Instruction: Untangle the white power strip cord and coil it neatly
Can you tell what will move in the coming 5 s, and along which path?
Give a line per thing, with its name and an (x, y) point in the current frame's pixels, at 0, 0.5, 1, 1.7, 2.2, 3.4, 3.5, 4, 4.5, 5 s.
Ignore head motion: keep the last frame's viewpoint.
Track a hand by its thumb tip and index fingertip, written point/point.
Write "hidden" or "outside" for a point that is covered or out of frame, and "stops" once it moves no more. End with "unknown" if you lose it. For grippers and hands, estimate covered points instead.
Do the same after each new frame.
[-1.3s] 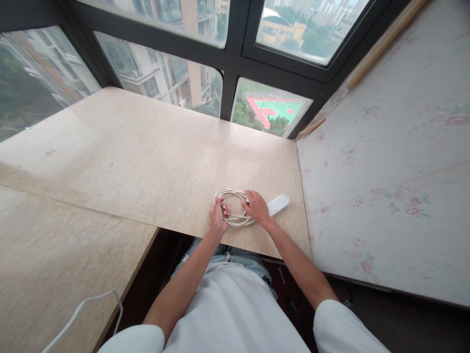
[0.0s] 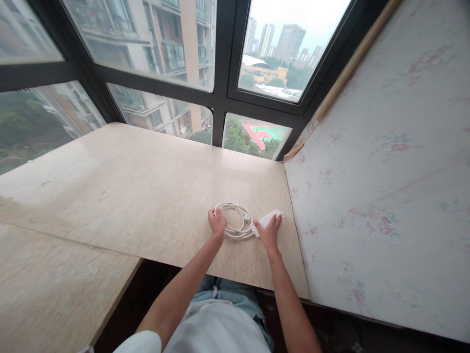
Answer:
white power strip with coiled cord: (248, 222) (264, 200) (267, 189) stops
left hand: (217, 208)/(218, 211) (238, 191)/(238, 192) (248, 185)/(248, 186) (251, 189)/(247, 183) (256, 197)/(256, 188) (225, 221)/(229, 220) (221, 225)/(225, 225) (219, 229)/(223, 228) stops
right hand: (255, 220)/(274, 214) (270, 197)/(277, 189) (277, 182)/(278, 176) (271, 181)/(271, 176) (260, 189)/(262, 182) (248, 224)/(245, 222) stops

